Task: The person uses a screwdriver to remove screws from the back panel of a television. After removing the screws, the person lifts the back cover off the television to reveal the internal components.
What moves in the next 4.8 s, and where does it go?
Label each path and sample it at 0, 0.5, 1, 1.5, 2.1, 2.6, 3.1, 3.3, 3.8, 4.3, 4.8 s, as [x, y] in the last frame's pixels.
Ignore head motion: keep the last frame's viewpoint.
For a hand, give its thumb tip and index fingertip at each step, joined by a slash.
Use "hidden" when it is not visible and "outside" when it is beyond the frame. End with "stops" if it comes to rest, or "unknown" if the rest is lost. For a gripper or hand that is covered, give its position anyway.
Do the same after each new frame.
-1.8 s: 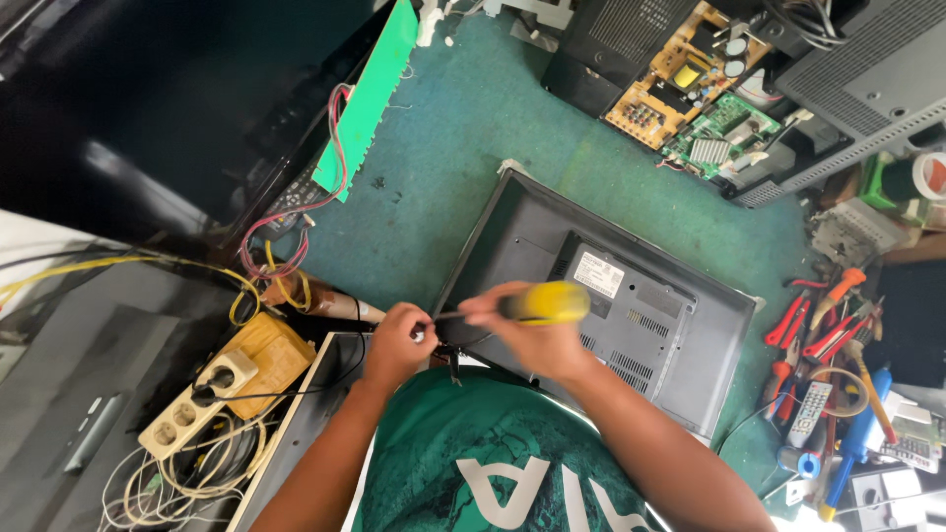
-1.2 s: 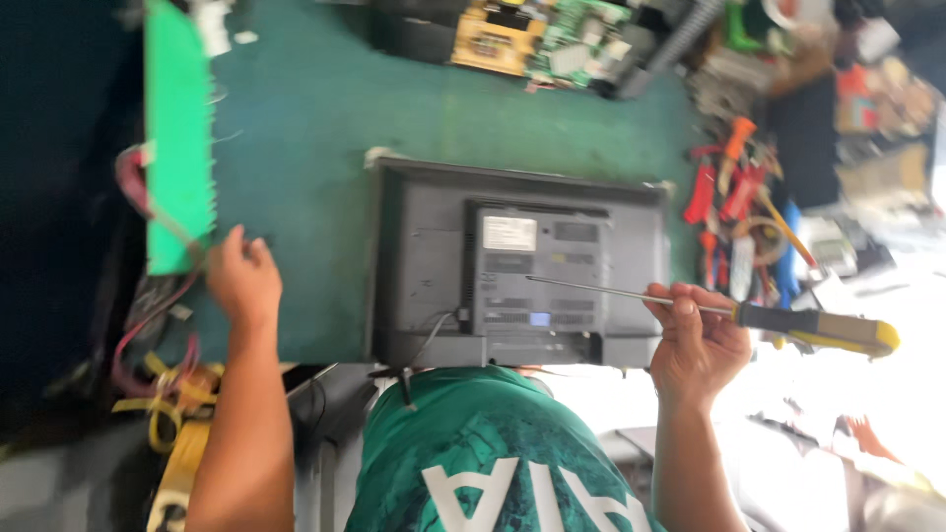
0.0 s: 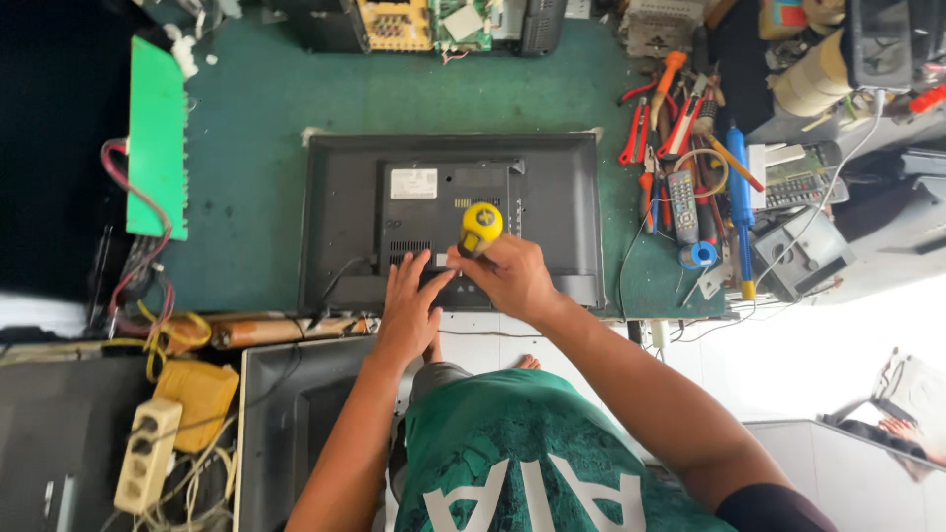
yellow and black screwdriver: [477, 233] [455, 233] [441, 242] [415, 229] [450, 208] [441, 230] [452, 236] [489, 250] [530, 295] [403, 273] [391, 279]
left hand: [439, 309]/[452, 275] [437, 308]/[443, 276] [445, 278]/[456, 266] [443, 272]/[450, 256] [443, 245]/[436, 259] [450, 285]/[443, 278] [453, 288]/[448, 284] [449, 289]/[444, 289] [242, 212]/[244, 211] [315, 256]/[319, 246] [396, 304]/[397, 295]
right hand: [458, 263]/[467, 257] [442, 263]/[449, 254] [420, 271]/[429, 260] [408, 224]/[394, 195] [407, 251]/[412, 215] [415, 264]/[422, 247] [427, 265]/[429, 256] [447, 268]/[453, 264] [475, 304]/[484, 295] [381, 288]/[377, 280] [373, 299]/[374, 287]

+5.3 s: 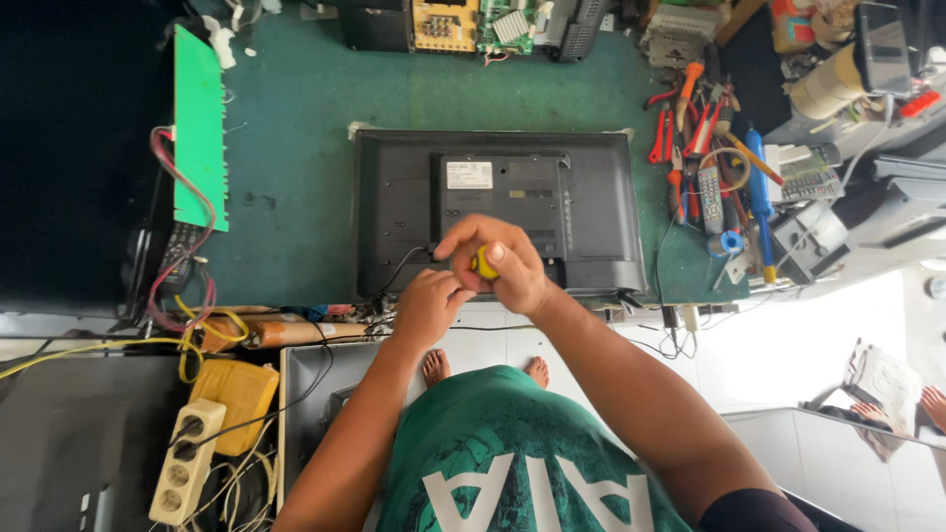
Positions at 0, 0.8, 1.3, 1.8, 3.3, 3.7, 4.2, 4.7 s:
yellow and black screwdriver: [485, 263] [473, 246] [475, 257] [482, 253] [716, 243] [654, 266] [618, 256] [601, 249]
left hand: [472, 288]/[467, 287] [471, 278]/[459, 278] [425, 300]/[426, 330] [425, 304]/[438, 330] [311, 236]/[307, 231] [265, 205]/[244, 206] [527, 283]/[531, 276] [562, 289]/[563, 284]
right hand: [492, 247]/[443, 247] [453, 280]/[462, 268] [457, 276]/[456, 266] [464, 279]/[461, 266] [657, 246]/[660, 245] [611, 270]/[609, 267] [592, 270]/[594, 266] [587, 285]/[607, 243]

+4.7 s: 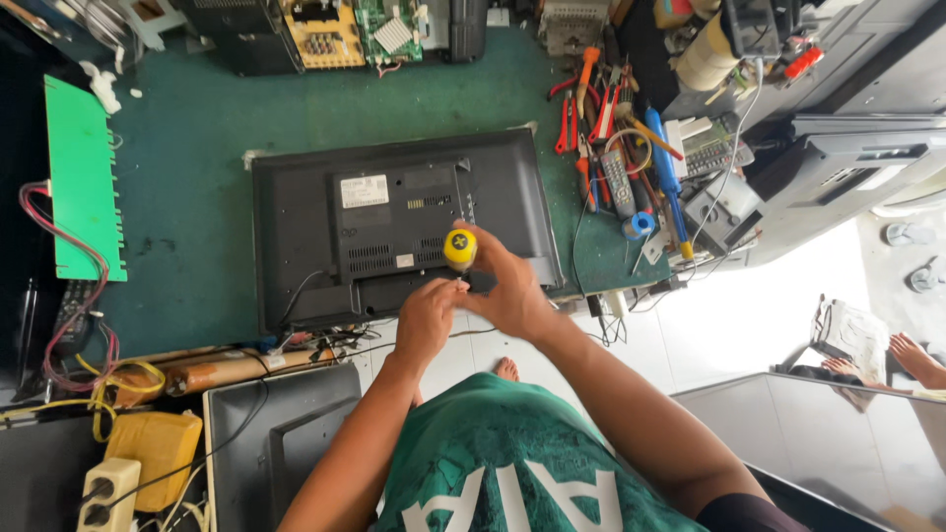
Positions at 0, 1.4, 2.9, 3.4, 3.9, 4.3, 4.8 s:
yellow and black screwdriver: [460, 253] [475, 252] [513, 230] [605, 220] [737, 324] [689, 288] [636, 254]
left hand: [462, 294]/[464, 287] [427, 314]/[422, 338] [429, 309]/[429, 334] [364, 288]/[364, 282] [173, 249]/[173, 261] [282, 240]/[276, 231] [533, 288]/[569, 269]
right hand: [449, 291]/[465, 246] [443, 279]/[451, 267] [476, 262]/[474, 250] [553, 231]/[557, 223] [680, 301]/[692, 300] [641, 281]/[639, 279] [615, 259]/[614, 256]

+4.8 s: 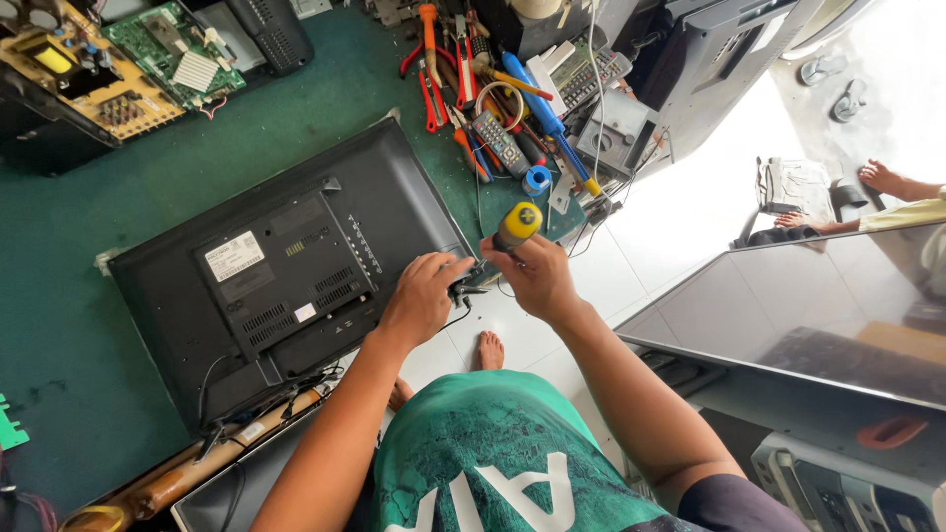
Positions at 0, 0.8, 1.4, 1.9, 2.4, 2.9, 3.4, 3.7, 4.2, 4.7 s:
yellow and black screwdriver: [508, 236] [489, 257] [452, 220] [465, 217] [488, 220] [496, 226] [600, 214] [603, 231] [498, 253] [463, 284]
left hand: [441, 291]/[469, 259] [482, 264]/[468, 276] [484, 253]/[469, 252] [438, 288]/[433, 250] [434, 294]/[425, 261] [432, 294]/[423, 260] [418, 263]/[423, 251] [393, 308]/[396, 295] [86, 419]/[89, 414] [87, 370]/[88, 362]
right hand: [489, 250]/[488, 246] [489, 253]/[447, 203] [475, 242]/[455, 230] [461, 254]/[461, 244] [467, 253]/[470, 243] [472, 254]/[474, 245] [536, 238]/[540, 213] [538, 251]/[545, 231] [458, 259]/[460, 254] [425, 289]/[428, 275]

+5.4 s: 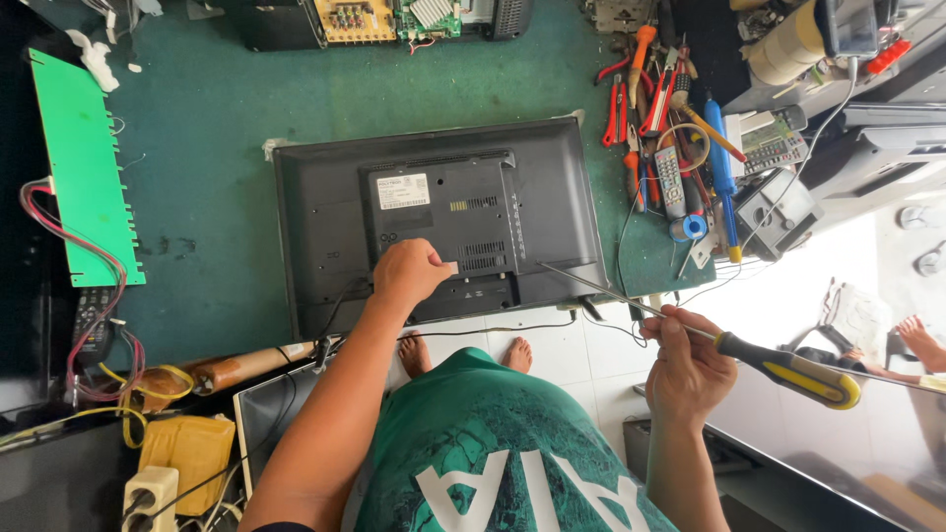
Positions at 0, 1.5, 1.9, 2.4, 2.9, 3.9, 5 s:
yellow and black screwdriver: [727, 344] [760, 341] [760, 338] [756, 335] [755, 331] [746, 329] [655, 291]
right hand: [667, 321]/[677, 311] [704, 328]/[712, 318] [704, 326]/[713, 317] [699, 321]/[707, 312] [699, 322]/[706, 312] [691, 320]/[697, 309] [602, 288]/[608, 275]

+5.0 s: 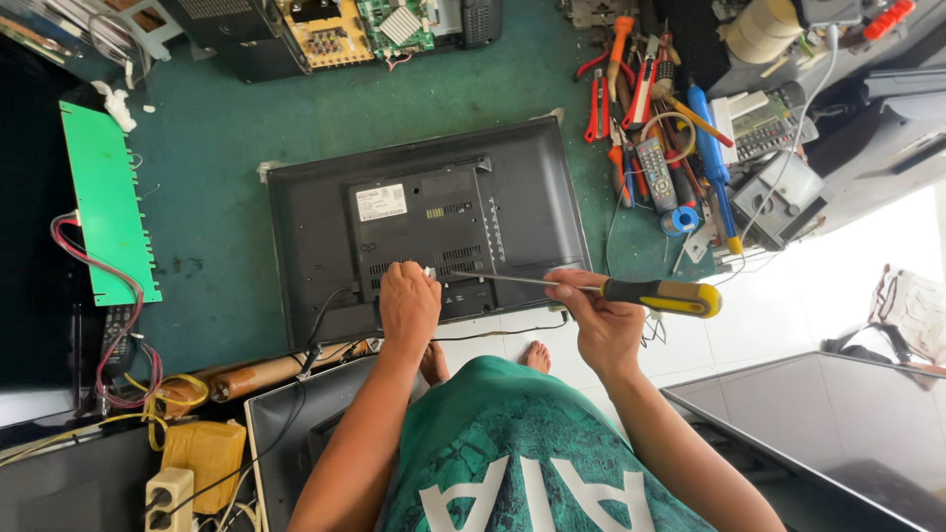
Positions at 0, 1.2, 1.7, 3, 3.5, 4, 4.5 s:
yellow and black screwdriver: [609, 290] [447, 237] [408, 229] [395, 215] [434, 225] [450, 223] [481, 226]
left hand: [423, 275]/[417, 280] [423, 279]/[418, 283] [395, 275]/[398, 270] [422, 257]/[411, 254] [430, 279]/[429, 272] [436, 277]/[432, 275] [430, 270]/[419, 279]
right hand: [556, 289]/[562, 276] [419, 260]/[424, 254] [392, 263]/[400, 260] [383, 278]/[388, 246] [401, 260]/[404, 241] [415, 258]/[414, 237] [441, 251]/[443, 239]

